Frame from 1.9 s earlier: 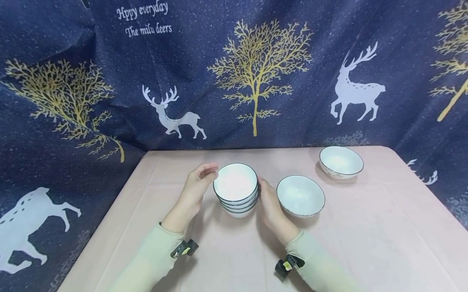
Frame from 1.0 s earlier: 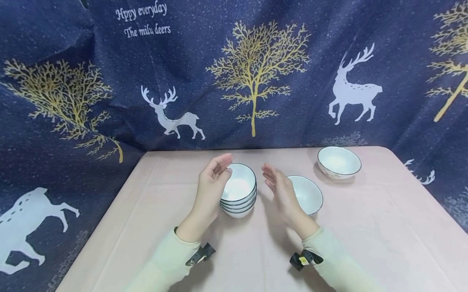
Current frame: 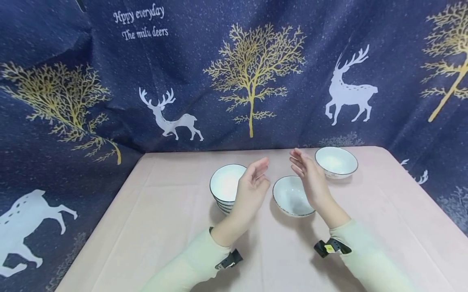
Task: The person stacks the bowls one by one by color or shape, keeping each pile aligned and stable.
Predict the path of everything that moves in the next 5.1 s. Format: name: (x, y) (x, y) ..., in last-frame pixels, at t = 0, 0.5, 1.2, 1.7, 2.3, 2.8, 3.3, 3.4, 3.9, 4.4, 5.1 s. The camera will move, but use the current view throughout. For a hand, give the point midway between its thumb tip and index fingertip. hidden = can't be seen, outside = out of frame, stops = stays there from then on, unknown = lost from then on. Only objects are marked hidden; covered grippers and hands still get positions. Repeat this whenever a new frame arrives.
left hand: (268, 169) (276, 176) (276, 186) (275, 191) (276, 199) stops
right hand: (299, 151) (325, 147) (356, 144) (372, 147) (370, 152) (360, 156) unknown

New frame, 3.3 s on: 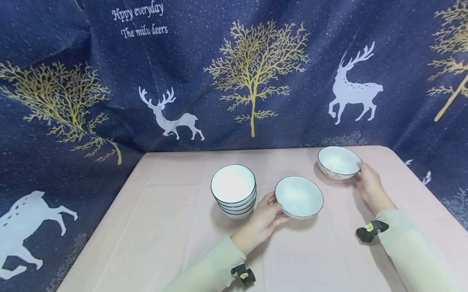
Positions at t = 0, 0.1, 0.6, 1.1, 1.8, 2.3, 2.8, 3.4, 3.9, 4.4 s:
wide white bowl with dark rim: (340, 163) (339, 163) (339, 163) (340, 163) (344, 161) (339, 158) (334, 157) (330, 158) (323, 160) (317, 164)

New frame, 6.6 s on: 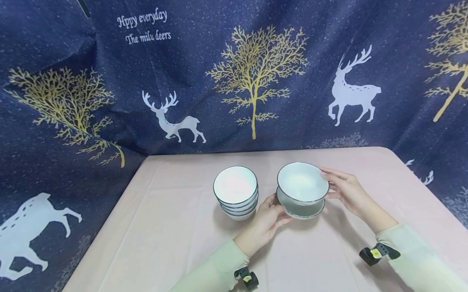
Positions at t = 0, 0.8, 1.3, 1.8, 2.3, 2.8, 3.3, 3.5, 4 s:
wide white bowl with dark rim: (303, 184) (301, 188) (300, 190) (300, 191) (301, 192) stops
right hand: (321, 172) (317, 174) (314, 174) (315, 176) (317, 179) (317, 181) (318, 182) (318, 182) (321, 179)

